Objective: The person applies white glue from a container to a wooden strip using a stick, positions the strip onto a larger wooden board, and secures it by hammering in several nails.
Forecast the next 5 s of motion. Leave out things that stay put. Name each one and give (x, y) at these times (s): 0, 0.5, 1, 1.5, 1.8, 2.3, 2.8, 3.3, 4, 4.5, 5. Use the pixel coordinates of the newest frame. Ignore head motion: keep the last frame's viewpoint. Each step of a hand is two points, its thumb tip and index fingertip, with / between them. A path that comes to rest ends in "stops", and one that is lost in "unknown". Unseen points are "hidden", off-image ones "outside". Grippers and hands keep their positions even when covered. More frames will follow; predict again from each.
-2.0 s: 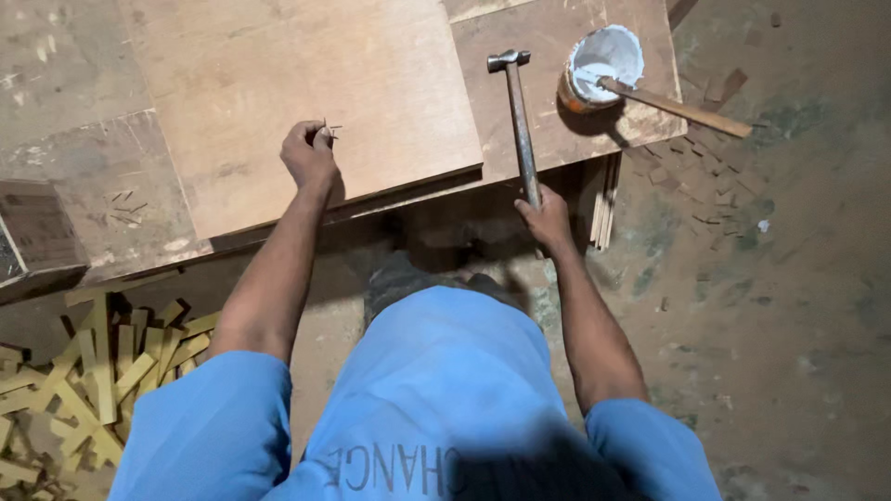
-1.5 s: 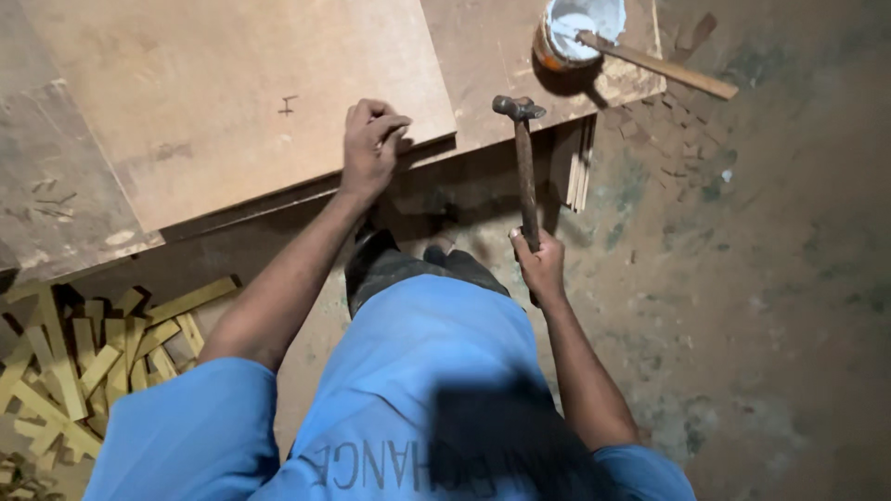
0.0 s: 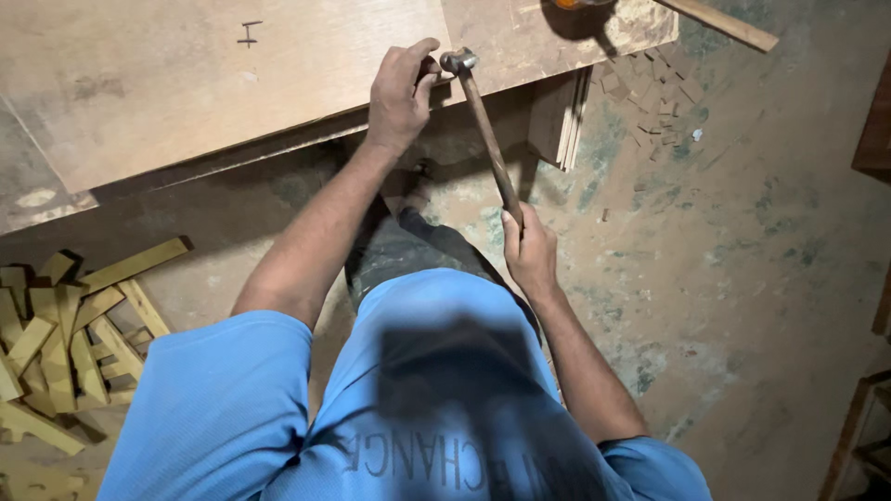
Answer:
wooden-handled hammer: (491, 146) (500, 161) (490, 158) (498, 184) (521, 167) (508, 164) (484, 159) (483, 159) (465, 160) stops
small dark nail: (440, 75) (439, 75) (437, 80) (421, 82) stops
left hand: (434, 73)/(435, 39) (428, 73)/(430, 40) (429, 75)/(428, 47) (409, 97)/(421, 69) (412, 94)/(423, 67) (414, 88)/(425, 63) (431, 81)/(443, 59) (428, 82)/(443, 58) (431, 79)/(442, 53) stops
right hand: (507, 214)/(510, 205) (507, 221)/(510, 208) (502, 220)/(508, 218) (522, 208)/(536, 194) (533, 184)/(548, 170) (534, 189)/(539, 176) (504, 205)/(477, 197) (503, 199)/(482, 186) (493, 205)/(475, 194) stops

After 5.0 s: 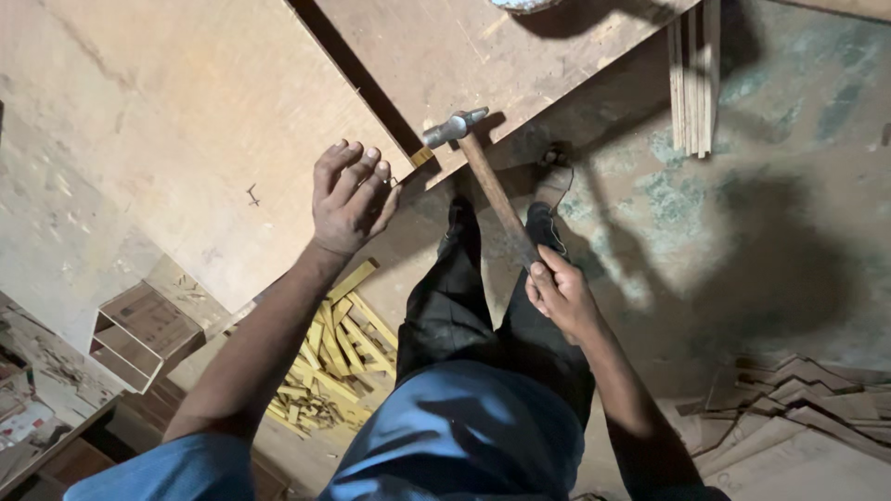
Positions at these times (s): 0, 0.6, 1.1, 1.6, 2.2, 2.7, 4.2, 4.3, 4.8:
wooden-handled hammer: (503, 209) (492, 218) (501, 214) (499, 214) (503, 221) (518, 250) (504, 249) (497, 248) (525, 225)
left hand: (395, 185)/(383, 164) (391, 183)/(383, 166) (392, 185)/(385, 166) (397, 186)/(388, 165) (396, 188)/(388, 169) (396, 203)/(384, 178) (408, 203)/(396, 184) stops
right hand: (535, 267)/(523, 254) (523, 270)/(514, 254) (529, 268)/(521, 246) (523, 267)/(514, 242) (526, 271)/(516, 257) (558, 299)/(561, 286) (534, 306)/(545, 295) (525, 314)/(537, 303) (547, 307)/(562, 295)

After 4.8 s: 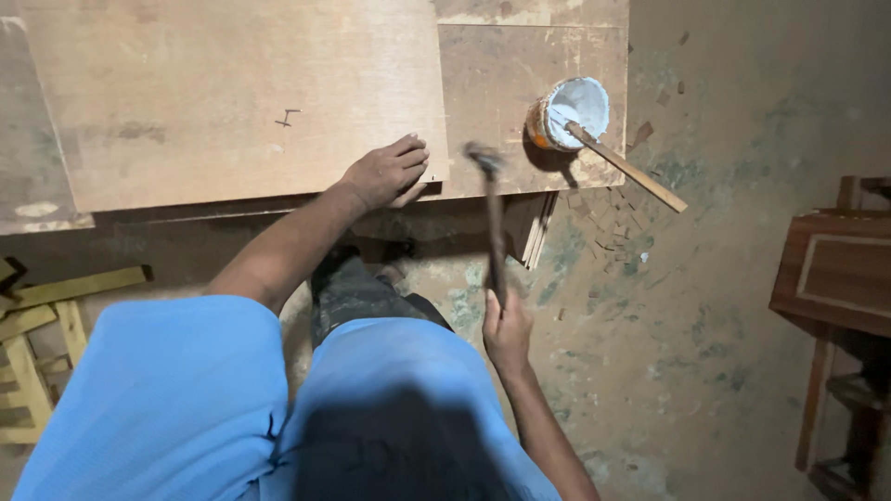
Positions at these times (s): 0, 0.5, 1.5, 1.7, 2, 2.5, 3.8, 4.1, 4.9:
wooden-handled hammer: (496, 237) (546, 327) (467, 289) (458, 296) (453, 293) (442, 272) (422, 244) (416, 242) (438, 256)
small dark nail: (283, 124) (283, 124) (328, 135) (337, 137) (350, 140) (364, 174) (376, 162) (378, 160) (388, 171)
left hand: (422, 186)/(426, 166) (421, 189)/(425, 165) (330, 118)/(331, 115) (323, 102)/(328, 104) (348, 138)/(359, 128) (364, 170)/(370, 166) (371, 166)/(371, 149) (369, 164)/(369, 150) (366, 183)/(365, 164)
right hand: (492, 297)/(496, 294) (489, 304)/(492, 315) (451, 340)/(447, 352) (442, 348)/(438, 353) (430, 347)/(432, 354) (420, 337)/(420, 327) (415, 312)/(419, 313) (412, 305)/(418, 304) (425, 320)/(420, 325)

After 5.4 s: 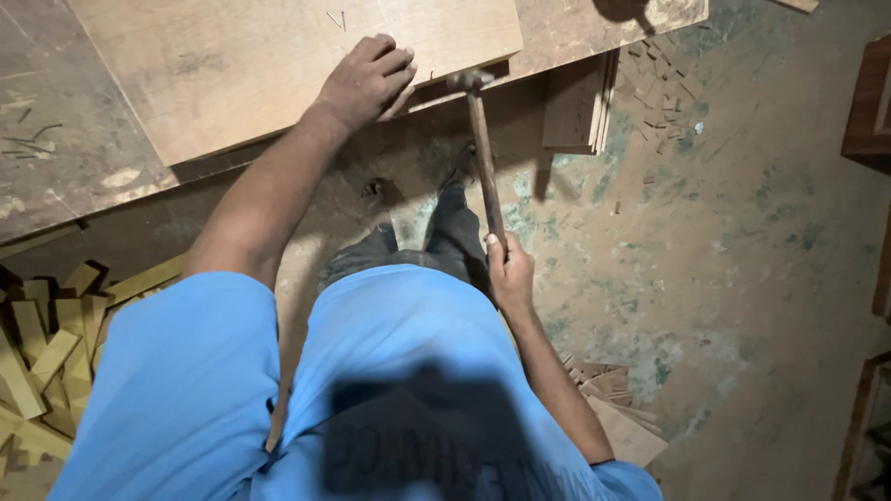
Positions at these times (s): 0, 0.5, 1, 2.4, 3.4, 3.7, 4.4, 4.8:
wooden-handled hammer: (487, 170) (484, 146) (550, 209) (474, 144) (435, 157) (428, 162) (443, 151) (455, 158)
small dark nail: (333, 18) (333, 18) (333, 18) (341, 94) (332, 101) (333, 100) (326, 112) (326, 112)
left hand: (404, 86)/(408, 67) (402, 95)/(405, 76) (400, 91)/(400, 72) (343, 90)/(348, 85) (337, 100)/(340, 93) (335, 98)/(341, 92) (353, 118)/(330, 86) (328, 110)/(329, 95)
right hand: (492, 236)/(490, 237) (489, 221)/(490, 224) (507, 230)/(499, 227) (483, 209)/(487, 212) (460, 222)/(465, 221) (456, 224)/(461, 219) (467, 221)/(471, 222) (481, 223)/(482, 231)

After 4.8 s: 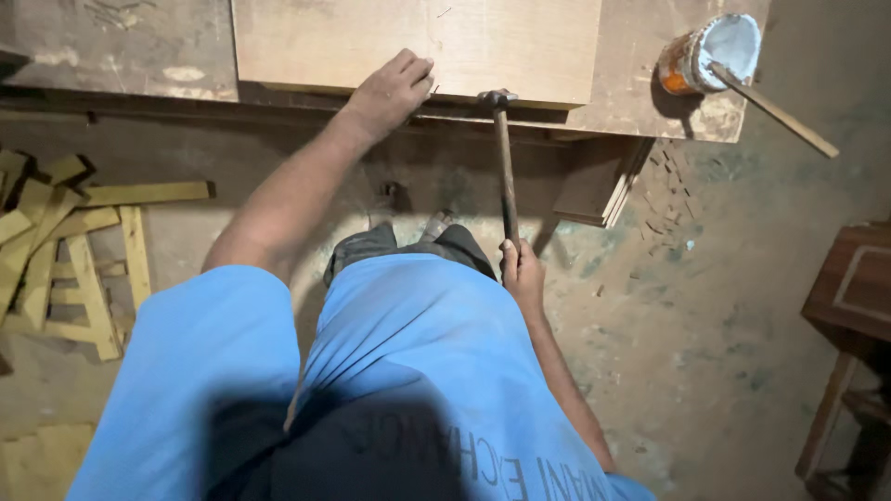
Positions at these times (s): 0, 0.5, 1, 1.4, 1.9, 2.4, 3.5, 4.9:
wooden-handled hammer: (507, 178) (496, 152) (521, 135) (553, 152) (506, 150) (497, 152) (403, 133) (361, 119)
small dark nail: (444, 13) (444, 13) (444, 13) (444, 13) (444, 13) hidden (255, 58) (266, 62)
left hand: (420, 92)/(427, 79) (396, 88)/(403, 81) (398, 90)/(407, 87) (402, 92)/(405, 91) (398, 90)/(408, 84) (459, 16)/(454, 12) (257, 62)/(260, 57) (265, 51)/(271, 54)
right hand: (509, 242)/(504, 251) (515, 225)/(514, 225) (529, 211)/(529, 211) (538, 216)/(541, 199) (517, 211)/(520, 206) (501, 209)/(500, 224) (431, 206)/(438, 207) (406, 183)/(416, 183)

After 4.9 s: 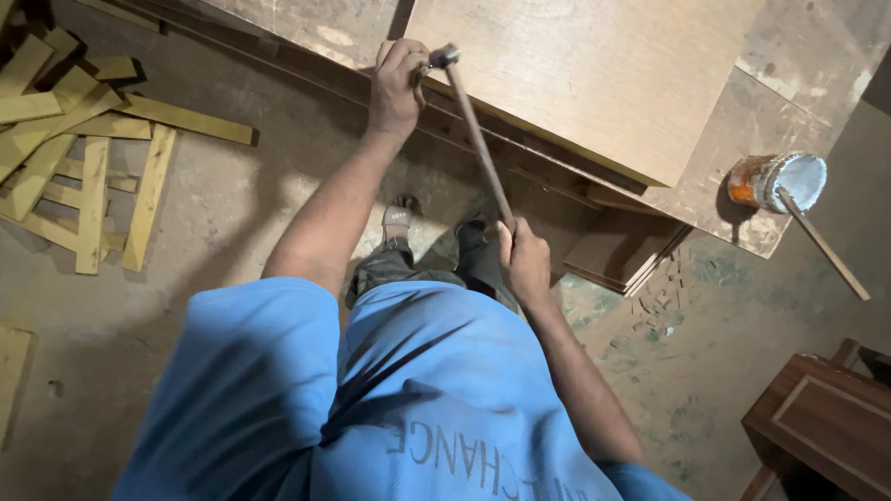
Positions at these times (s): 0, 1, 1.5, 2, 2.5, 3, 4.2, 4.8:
wooden-handled hammer: (483, 150) (491, 189) (488, 153) (531, 145) (617, 259) (483, 168) (553, 184) (551, 199)
left hand: (427, 58)/(427, 62) (409, 70)/(414, 65) (415, 75)/(416, 70) (403, 81)/(412, 74) (406, 82)/(409, 74) (409, 85)/(412, 69) (363, 14)/(370, 17) (492, 91)/(494, 93)
right hand: (501, 223)/(507, 224) (515, 250)/(525, 249) (509, 231)/(506, 235) (521, 235)/(526, 237) (530, 257)/(526, 257) (495, 235)/(511, 234) (535, 259)/(525, 271) (529, 269)/(520, 281)

